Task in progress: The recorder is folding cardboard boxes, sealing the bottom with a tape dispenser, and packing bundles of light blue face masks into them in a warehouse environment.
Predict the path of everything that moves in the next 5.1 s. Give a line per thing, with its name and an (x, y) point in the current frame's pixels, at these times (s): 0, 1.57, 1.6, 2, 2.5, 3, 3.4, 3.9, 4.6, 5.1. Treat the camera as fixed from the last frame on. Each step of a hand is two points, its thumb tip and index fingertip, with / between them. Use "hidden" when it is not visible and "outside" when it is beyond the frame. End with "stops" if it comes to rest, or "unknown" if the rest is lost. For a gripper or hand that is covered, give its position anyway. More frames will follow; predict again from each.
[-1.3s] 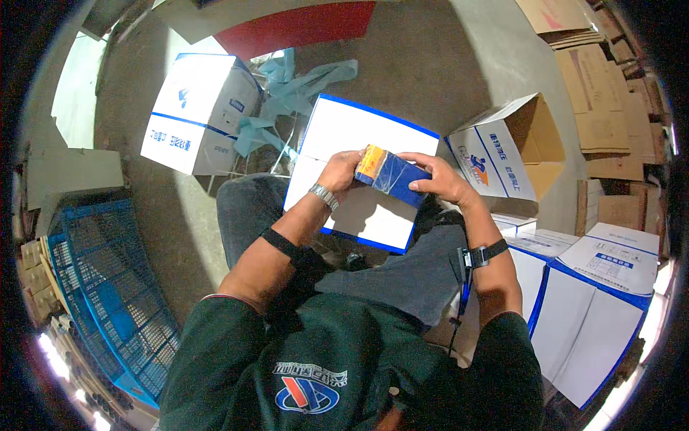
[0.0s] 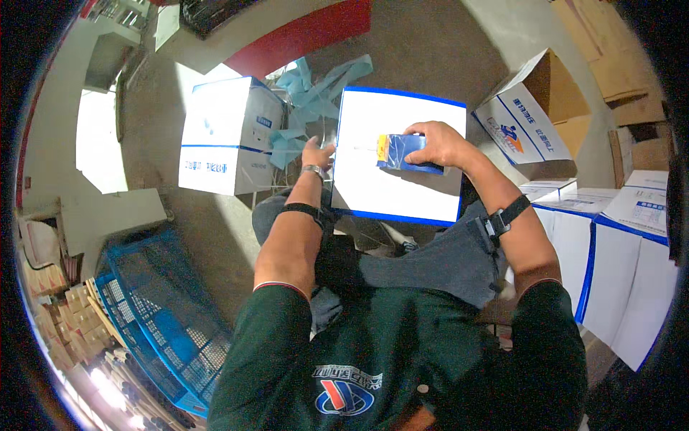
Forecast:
blue and orange tape dispenser: (407, 152) (477, 175) (480, 176) (657, 152) hidden hidden hidden hidden hidden hidden
white cardboard box with blue trim: (401, 156) (377, 143) (379, 143) (381, 141) (399, 142) (402, 145) (404, 137) (476, 98) (417, 75) (421, 73)
left hand: (328, 145)/(322, 142) (322, 119)/(309, 118) (324, 118)/(311, 117) (324, 115)/(310, 115) (353, 114)/(334, 114) (354, 114)/(337, 117) (343, 107)/(322, 93) (287, 178)/(281, 153) (291, 191)/(286, 174) (274, 195)/(273, 185)
right hand: (409, 160)/(409, 137) (447, 178)/(448, 167) (447, 182)/(447, 173) unknown

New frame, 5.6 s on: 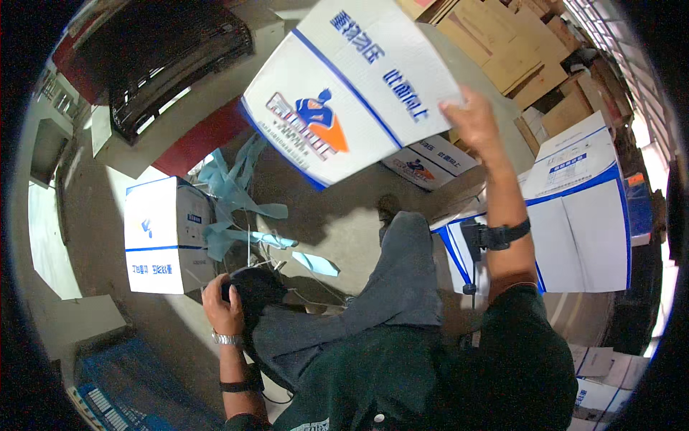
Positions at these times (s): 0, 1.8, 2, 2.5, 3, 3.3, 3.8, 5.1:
white cardboard box with blue trim: (350, 86) (429, 136) (427, 144) stops
left hand: (231, 288)/(225, 278) (234, 286)/(225, 273) (251, 316)/(225, 299) (266, 352)/(229, 339) (273, 367)/(272, 376) (289, 379)/(284, 389) (209, 386)/(197, 380) (206, 264)/(198, 271)
right hand: (442, 103)/(442, 92) (476, 148)/(484, 125) (429, 259)/(436, 232) (413, 291)/(423, 292) (406, 321)/(412, 315) (408, 317)/(413, 310) (381, 305)/(380, 298) (267, 177)/(271, 159)

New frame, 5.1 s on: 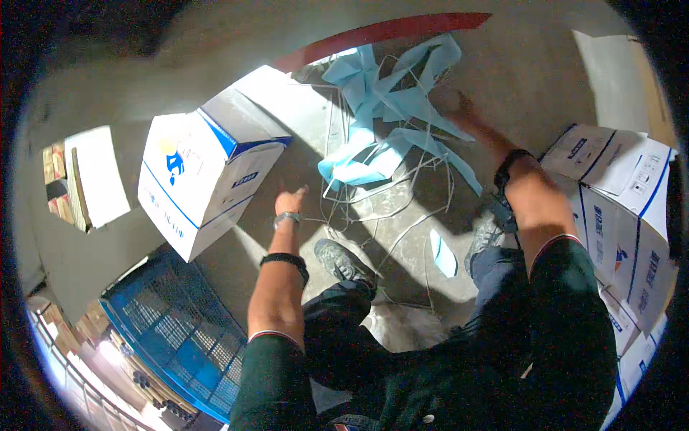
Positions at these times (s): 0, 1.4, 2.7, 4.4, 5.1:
bundle of light blue strips and white strings: (385, 113) (392, 154) (373, 192) (322, 261) (376, 253)
left hand: (303, 190)/(288, 191) (371, 182)/(368, 170) (370, 194)/(359, 175) (311, 226)/(308, 215) (376, 242)/(363, 222)
right hand: (442, 116)/(453, 90) (361, 196)/(371, 183) (366, 207)/(362, 192) (439, 251)/(447, 244) (401, 236)/(403, 233)

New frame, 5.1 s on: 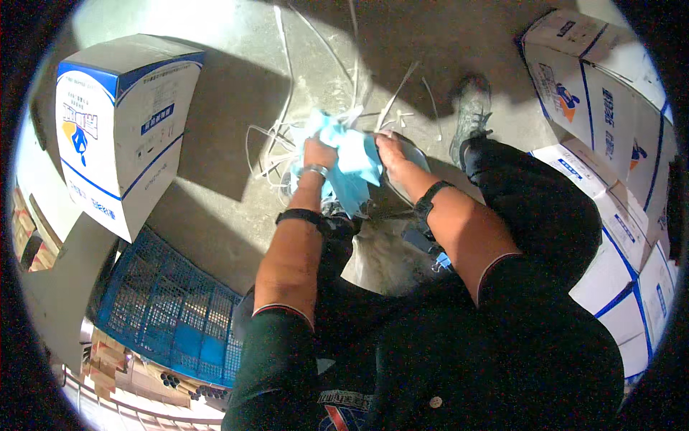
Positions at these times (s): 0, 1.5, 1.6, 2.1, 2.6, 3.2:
bundle of light blue strips and white strings: (342, 159) (317, 137) (315, 139) (333, 144) (366, 142) (283, 228)
left hand: (341, 148)/(321, 127) (315, 117)/(282, 104) (315, 120)/(281, 105) (350, 125)/(316, 103) (370, 131)/(365, 122) (254, 228)/(234, 203)
right hand: (370, 134)/(371, 131) (378, 112)/(384, 96) (399, 118)/(410, 103) (396, 138)/(405, 143) (374, 122)/(365, 121) (252, 219)/(232, 213)

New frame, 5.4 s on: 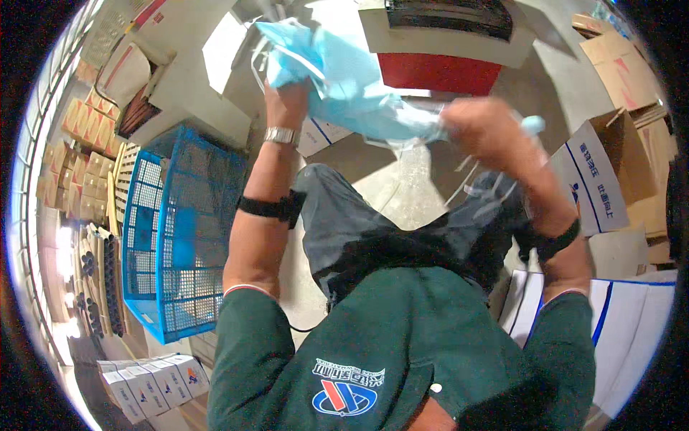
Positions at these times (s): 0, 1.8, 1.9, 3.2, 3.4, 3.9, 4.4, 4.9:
bundle of light blue strips and white strings: (339, 81) (356, 65) (357, 66) (345, 61) (330, 77) (257, 42) (244, 32) (291, 107)
left hand: (304, 75)/(300, 58) (324, 68)/(332, 57) (318, 69)/(328, 58) (330, 60)/(332, 57) (333, 88)/(328, 83) (237, 42)/(243, 43) (222, 35)/(220, 45) (274, 114)/(276, 116)
right hand: (452, 129)/(450, 125) (425, 180)/(419, 164) (428, 179)/(423, 164) (377, 105)/(367, 109) (366, 90)/(365, 96) (262, 33)/(278, 40) (235, 42)/(245, 48) (342, 87)/(341, 88)

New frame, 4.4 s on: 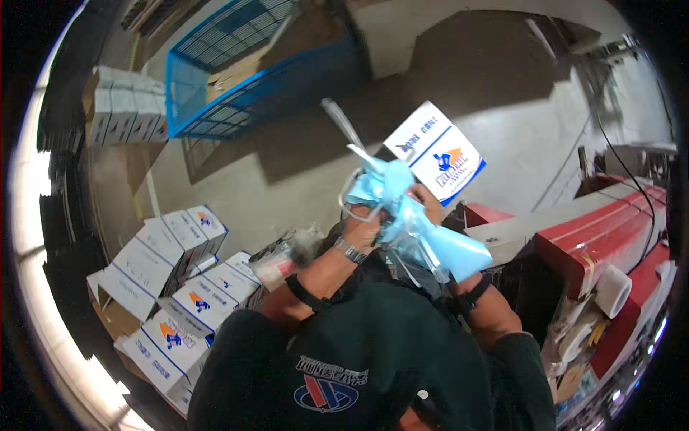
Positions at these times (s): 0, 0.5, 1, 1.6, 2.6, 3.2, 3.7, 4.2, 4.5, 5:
white cardboard box with blue trim: (435, 153) (435, 153) (447, 168) (349, 157) (115, 163) (167, 132) (167, 132) (167, 132) (167, 132) hidden
bundle of light blue strips and white strings: (407, 215) (406, 166) (409, 186) (349, 197) (85, 180) (128, 152) (145, 205) (237, 275) (327, 362) (391, 387)
left hand: (396, 205)/(393, 189) (397, 149)/(398, 147) (416, 172)/(418, 173) (342, 195)/(330, 195) (81, 187)/(74, 192) (125, 160)/(121, 164) (146, 213)/(148, 226) (240, 277)/(243, 291) (346, 374)/(352, 378) (419, 386)/(415, 390)
right hand: (407, 192)/(407, 193) (412, 233)/(417, 226) (417, 262)/(419, 255) (426, 231)/(427, 224) (311, 91)/(315, 91) (287, 88)/(291, 86) (212, 79)/(214, 81) (222, 108)/(226, 108) (232, 151)/(236, 149) (338, 338)/(357, 351)

